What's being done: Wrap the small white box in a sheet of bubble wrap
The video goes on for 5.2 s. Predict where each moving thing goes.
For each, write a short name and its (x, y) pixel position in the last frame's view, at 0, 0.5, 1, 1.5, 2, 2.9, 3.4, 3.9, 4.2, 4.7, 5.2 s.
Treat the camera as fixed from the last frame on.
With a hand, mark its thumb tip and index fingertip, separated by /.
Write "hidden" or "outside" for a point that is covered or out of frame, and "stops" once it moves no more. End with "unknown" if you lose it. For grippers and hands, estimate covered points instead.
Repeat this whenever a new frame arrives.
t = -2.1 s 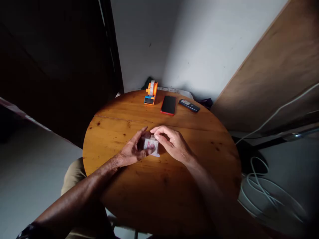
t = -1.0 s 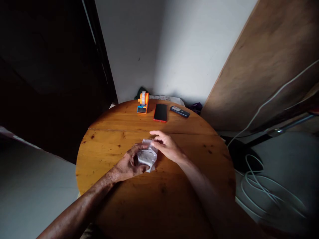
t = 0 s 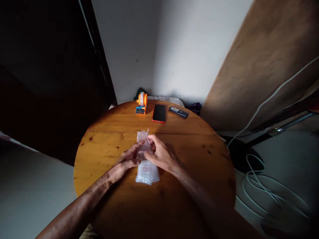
bubble wrap sheet: (147, 161) (147, 146) (147, 146) (148, 144) (153, 155) (148, 159) (144, 157) (141, 157) (147, 155) (147, 155) (145, 154)
small white box with red logo: hidden hidden hidden (148, 155) (148, 155) (151, 153) (188, 143) stops
left hand: (140, 161)/(145, 142) (136, 148)/(135, 135) (141, 152)/(138, 155) (128, 148)/(126, 143) (135, 151)/(137, 140) (153, 182)/(145, 147) (160, 192)/(157, 157) unknown
right hand: (142, 152)/(146, 142) (159, 132)/(158, 136) (158, 132)/(158, 138) (165, 135)/(165, 124) (157, 162)/(151, 168) (154, 159)/(148, 152) (189, 145)/(187, 135) (139, 151)/(140, 153) (155, 148)/(155, 141) (157, 146)/(156, 138) (164, 144)/(157, 141)

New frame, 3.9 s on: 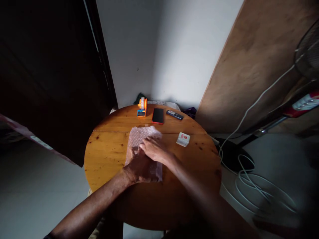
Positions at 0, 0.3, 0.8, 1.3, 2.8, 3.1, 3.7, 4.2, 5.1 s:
bubble wrap sheet: (144, 153) (149, 152) (149, 152) (147, 150) (147, 155) (147, 156) (147, 157) (146, 152) (147, 141)
small white box with red logo: (183, 139) (183, 139) (183, 139) (183, 139) (153, 142) (152, 145) (148, 148) (148, 148) hidden
right hand: (142, 147)/(142, 150) (156, 146)/(155, 139) (157, 143)/(156, 137) (164, 142)/(157, 139) (152, 145)/(151, 135) (151, 150)/(149, 144) (151, 153)/(145, 143) (151, 180)/(149, 172) (155, 145)/(153, 148)

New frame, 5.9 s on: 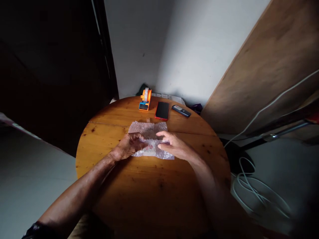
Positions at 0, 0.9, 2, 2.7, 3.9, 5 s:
left hand: (151, 146)/(144, 145) (130, 145)/(125, 140) (141, 141)/(139, 141) (149, 147)/(151, 146) (150, 148)/(154, 144) (150, 146)/(148, 146)
right hand: (160, 144)/(155, 136) (149, 151)/(148, 150) (149, 151)/(146, 148) (156, 149)/(150, 141) (157, 143)/(159, 136) (153, 152)/(147, 132)

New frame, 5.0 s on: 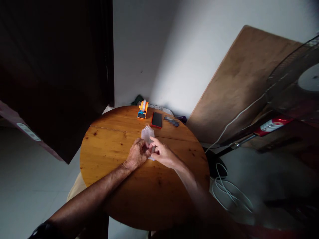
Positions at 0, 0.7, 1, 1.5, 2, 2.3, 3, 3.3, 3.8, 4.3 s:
bubble wrap sheet: (148, 140) (150, 141) (150, 141) (150, 141) (151, 140) (150, 146) (150, 156) (150, 152) stops
left hand: (150, 149)/(148, 148) (149, 150)/(151, 143) (150, 151)/(153, 147) (150, 150)/(153, 147) (149, 151)/(151, 146) (147, 150)/(145, 143) (142, 161)/(149, 151) (149, 154)/(147, 150) (152, 153)/(147, 137) (151, 149)/(146, 137)
right hand: (153, 154)/(147, 137) (153, 143)/(151, 148) (156, 140)/(154, 140) (149, 135)/(150, 134) (152, 135)/(153, 136) (154, 146)/(153, 147) (152, 160)/(150, 157) (154, 153)/(152, 153) (152, 145)/(151, 148) (151, 143)/(148, 145)

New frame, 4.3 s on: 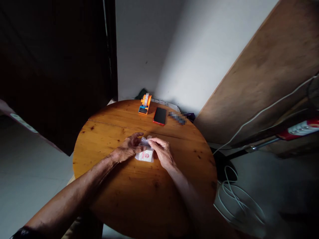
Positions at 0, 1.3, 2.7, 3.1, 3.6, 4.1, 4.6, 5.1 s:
small white box with red logo: (146, 155) (148, 152) hidden hidden (147, 148) stops
left hand: (148, 148)/(145, 134) (149, 148)/(148, 136) (148, 144)/(147, 137) (149, 144)/(147, 136) (148, 144)/(147, 136) (148, 144)/(147, 143) (147, 144)/(147, 143) (141, 138)/(140, 132)
right hand: (149, 141)/(146, 143) (150, 138)/(146, 140) (150, 145)/(145, 145) (150, 146)/(145, 148) (159, 144)/(153, 143) (152, 150)/(145, 149) (153, 147)/(147, 145) (162, 139)/(156, 138)

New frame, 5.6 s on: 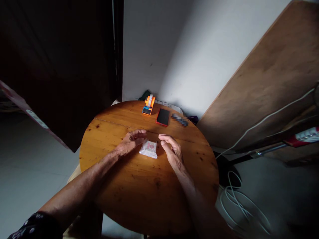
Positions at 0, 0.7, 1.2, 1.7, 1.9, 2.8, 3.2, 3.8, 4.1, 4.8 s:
bubble wrap sheet: (149, 149) (149, 149) (148, 150) (149, 151) (152, 151) (154, 149) (152, 155) (149, 159) (152, 148) (148, 147)
small white box with red logo: (149, 148) (149, 149) (149, 150) (150, 152) (151, 157) (153, 157) hidden hidden hidden (146, 155)
left hand: (146, 140)/(146, 133) (147, 142)/(147, 133) (148, 144)/(148, 135) (151, 149)/(151, 137) (152, 156)/(154, 138) (153, 156)/(154, 134) (152, 151)/(154, 139) (151, 152)/(155, 142) (145, 140)/(147, 134) (137, 140)/(138, 131)
right hand: (162, 141)/(159, 139) (158, 144)/(156, 143) (153, 147)/(151, 147) (160, 142)/(158, 144) (166, 138)/(163, 139) (159, 140)/(160, 134) (165, 137)/(166, 133) (153, 146)/(157, 146) (165, 140)/(165, 142) (166, 139)/(168, 136)

